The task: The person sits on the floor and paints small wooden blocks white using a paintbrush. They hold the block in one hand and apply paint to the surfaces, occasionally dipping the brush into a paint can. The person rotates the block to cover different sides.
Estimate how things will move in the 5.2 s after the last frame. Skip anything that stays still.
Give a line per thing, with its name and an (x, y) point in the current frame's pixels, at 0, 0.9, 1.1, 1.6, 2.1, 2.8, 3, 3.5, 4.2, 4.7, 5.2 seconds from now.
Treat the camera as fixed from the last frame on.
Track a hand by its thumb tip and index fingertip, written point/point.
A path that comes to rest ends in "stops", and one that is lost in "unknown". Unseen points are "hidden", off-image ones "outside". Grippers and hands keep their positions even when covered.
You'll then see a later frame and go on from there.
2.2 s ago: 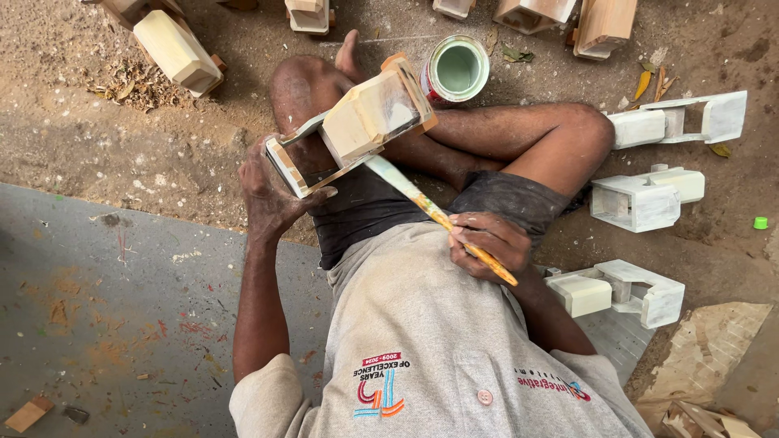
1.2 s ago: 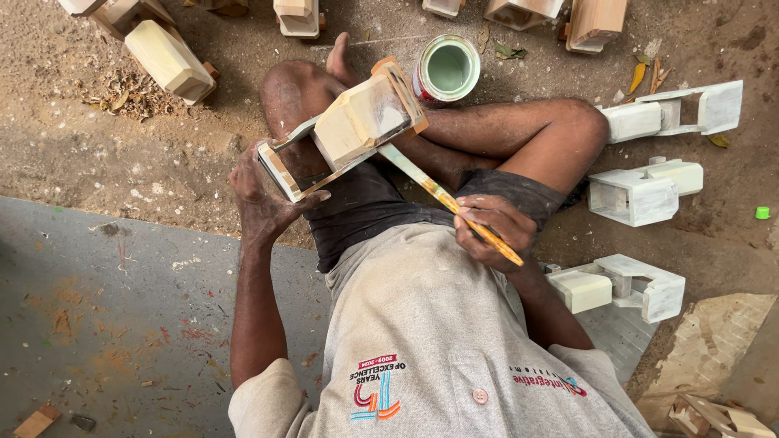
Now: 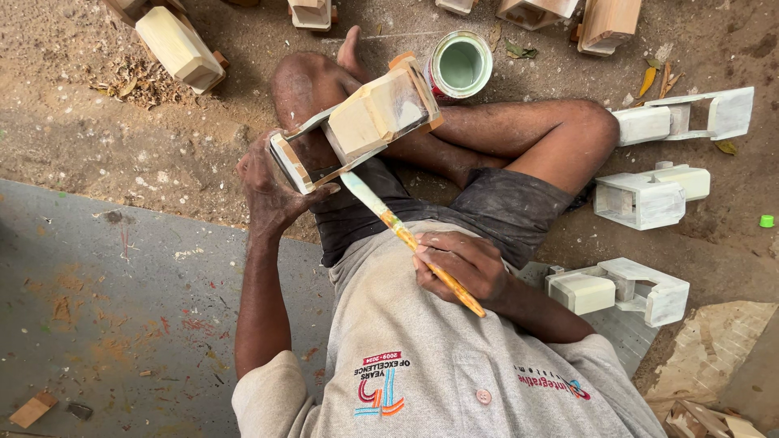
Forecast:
wooden toy vehicle body: (355, 124) (361, 120) (363, 115) (375, 112) (377, 112) (377, 114) (377, 114) (377, 115) (378, 117) (378, 119) (371, 121)
paintbrush with orange handle: (409, 241) (412, 235) (404, 225) (406, 227) (421, 232) (416, 233) (411, 230) (406, 236) (428, 230) (429, 229) (463, 226)
left hand: (335, 192)/(278, 133) (342, 192)/(279, 130) (348, 188)/(283, 125) (360, 188)/(289, 120) (362, 198)/(292, 122) (360, 204)/(292, 126) (362, 203)/(292, 122) (362, 203)/(293, 124) (360, 203)/(291, 124) (362, 204)/(293, 124) (355, 203)/(289, 128)
right hand: (421, 259)/(427, 251) (425, 262)/(426, 253) (422, 266)/(419, 252) (422, 269)/(416, 253) (431, 260)/(427, 248) (422, 264)/(417, 250) (419, 263)/(412, 249) (419, 269)/(413, 254) (430, 259)/(430, 243) (439, 252)/(439, 241) (473, 240)/(477, 235)

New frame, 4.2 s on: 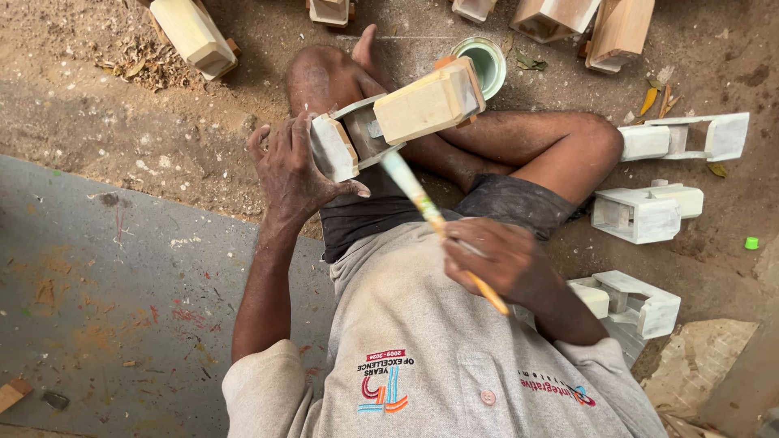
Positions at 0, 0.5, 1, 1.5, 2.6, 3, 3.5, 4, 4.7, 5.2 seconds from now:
wooden toy vehicle body: (396, 114) (395, 116) (388, 118) (382, 117) (393, 145) (391, 153) (415, 219) (442, 231) (488, 228) (483, 232)
paintbrush with orange handle: (443, 229) (442, 228) (477, 227) (550, 93) (492, 50) (497, 74) (535, 144) (566, 206) (651, 222) (638, 179)
left hand: (371, 199)/(307, 115) (372, 201)/(309, 115) (366, 199)/(305, 119) (362, 198)/(300, 126) (363, 223)/(307, 141) (294, 160)/(316, 152) (319, 233)/(343, 183) (357, 200)/(364, 162) (383, 165)/(426, 157) (393, 168)/(408, 126)
right hand: (443, 258)/(445, 242) (451, 252)/(453, 240) (486, 242)/(491, 237) (523, 162)/(523, 147) (505, 95)/(494, 85) (509, 119)/(501, 106) (553, 212)/(544, 196) (591, 290)/(581, 258) (679, 310)/(669, 275) (668, 291)/(654, 258)

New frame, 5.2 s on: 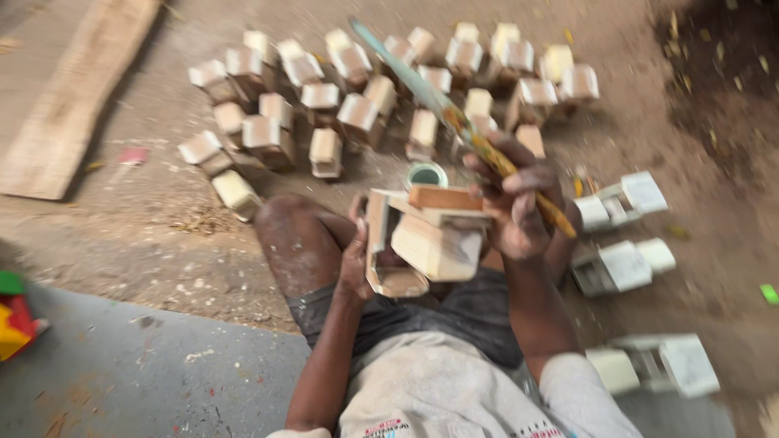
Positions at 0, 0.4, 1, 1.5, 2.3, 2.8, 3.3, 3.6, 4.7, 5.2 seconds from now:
wooden toy vehicle body: (424, 237) (372, 213) (304, 187) (290, 189) (304, 189) (317, 188) (324, 194) (335, 198) (365, 202) (365, 201)
paintbrush with orange handle: (461, 125) (520, 137) (433, 173) (429, 175) (467, 177) (459, 190) (479, 228) (462, 234) (471, 227) (470, 223)
left hand: (358, 222)/(369, 199) (319, 201)/(347, 205) (286, 203)/(308, 186) (286, 206)/(308, 187) (285, 211)/(307, 189) (285, 205)/(299, 190) (295, 205)/(313, 192) (299, 204)/(320, 188) (306, 200)/(325, 187) (307, 203)/(328, 192)
right hand: (531, 197)/(514, 182) (546, 167)/(540, 155) (422, 170)/(425, 165) (411, 173)/(419, 171) (470, 166)/(476, 169) (459, 199)/(458, 188) (498, 240)/(506, 229) (475, 245)/(482, 235) (471, 233)/(474, 223) (473, 229)/(478, 218)

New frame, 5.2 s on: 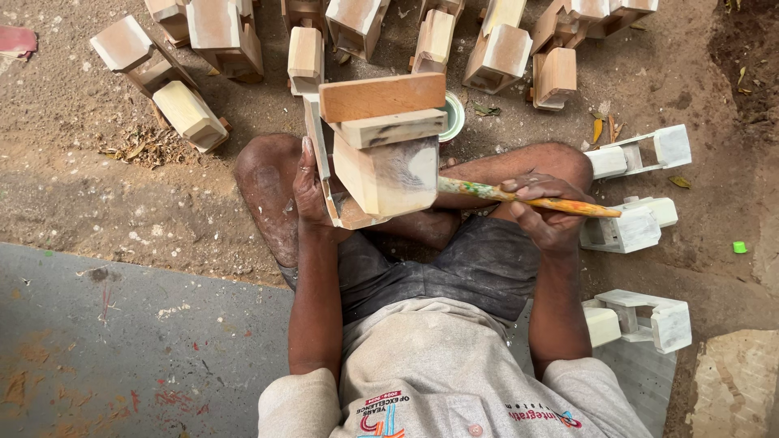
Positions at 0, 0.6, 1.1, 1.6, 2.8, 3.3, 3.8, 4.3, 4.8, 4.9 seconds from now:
wooden toy vehicle body: (377, 148) (369, 159) (382, 166) (383, 177) (378, 181) (381, 180) (381, 177) (385, 179) (370, 163) (367, 155)
paintbrush with orange handle: (514, 197) (518, 193) (523, 180) (530, 181) (547, 200) (537, 200) (540, 194) (540, 181) (539, 243) (528, 253)
left hand: (303, 148)/(329, 132) (302, 149)/(322, 133) (305, 153)/(329, 136) (306, 156)/(326, 139) (316, 164)/(324, 144) (320, 166)/(329, 145) (332, 165)/(329, 139) (328, 164)/(326, 136) (308, 154)/(331, 137) (306, 154)/(328, 137)
right hand: (515, 203)/(525, 194) (532, 195)/(539, 184) (528, 178)/(530, 169) (535, 179)/(538, 171) (559, 194)/(561, 184) (551, 202)/(551, 192) (548, 195)/(547, 186) (540, 178)/(541, 169) (544, 244)/(550, 241) (529, 254)/(534, 252)

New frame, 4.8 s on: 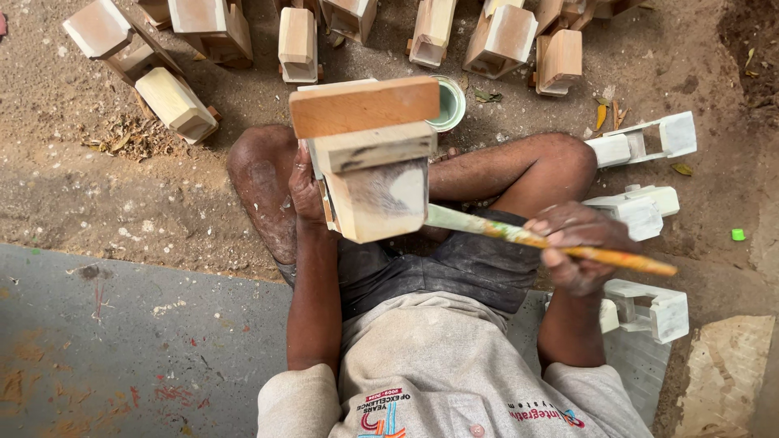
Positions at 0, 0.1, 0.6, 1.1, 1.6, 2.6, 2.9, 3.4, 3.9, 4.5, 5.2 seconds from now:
wooden toy vehicle body: (368, 156) (364, 147) (355, 135) (337, 121) (323, 116) (353, 116) (354, 114) (317, 113) (316, 118) (316, 112) (317, 111)
paintbrush with orange handle: (544, 241) (533, 252) (521, 268) (508, 266) (504, 260) (492, 264) (487, 265) (540, 157) (462, 105) (498, 102) (491, 131)
left hand: (303, 146)/(327, 129) (301, 146)/(324, 128) (296, 143)/(322, 130) (291, 147)/(314, 128) (303, 152)/(307, 127) (292, 138)/(320, 122) (292, 136)/(317, 121) (280, 146)/(308, 124) (279, 145)/(302, 123) (280, 143)/(308, 120) (279, 144)/(309, 123)
right hand: (548, 243)/(555, 240) (533, 253)/(538, 251) (528, 272)/(532, 276) (527, 281)/(526, 275) (518, 265)/(523, 261) (508, 272)/(512, 265) (506, 273)/(511, 270) (545, 159)/(549, 150) (439, 99)/(451, 97) (496, 84)/(502, 94) (488, 140)/(492, 125)

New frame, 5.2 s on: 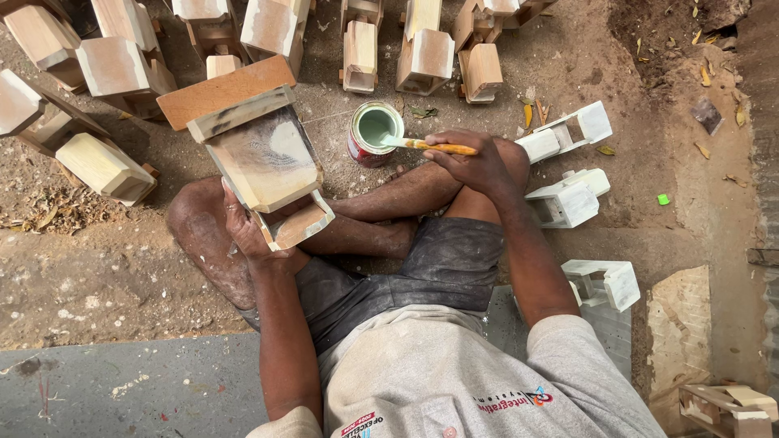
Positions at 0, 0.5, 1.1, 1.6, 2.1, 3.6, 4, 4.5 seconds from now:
wooden toy vehicle body: (256, 153) (269, 143) (278, 133) (279, 132) (279, 133) (283, 132) (306, 132) (317, 126)
paintbrush with orange handle: (428, 146) (491, 186) (411, 282) (402, 280) (429, 276) (443, 259) (400, 304) (391, 302)
left hand: (222, 193)/(250, 166) (225, 189)/(255, 163) (219, 189)/(266, 158) (218, 188)/(264, 158) (216, 190)/(267, 160) (217, 187)/(262, 161) (227, 186)/(274, 155) (240, 182)/(269, 155)
right hand: (427, 155)/(428, 141) (511, 194)/(518, 183) (426, 296)/(434, 290) (417, 289)/(424, 284) (444, 286)/(449, 283) (462, 267)/(469, 261) (407, 321)/(411, 319) (401, 324)/(396, 312)

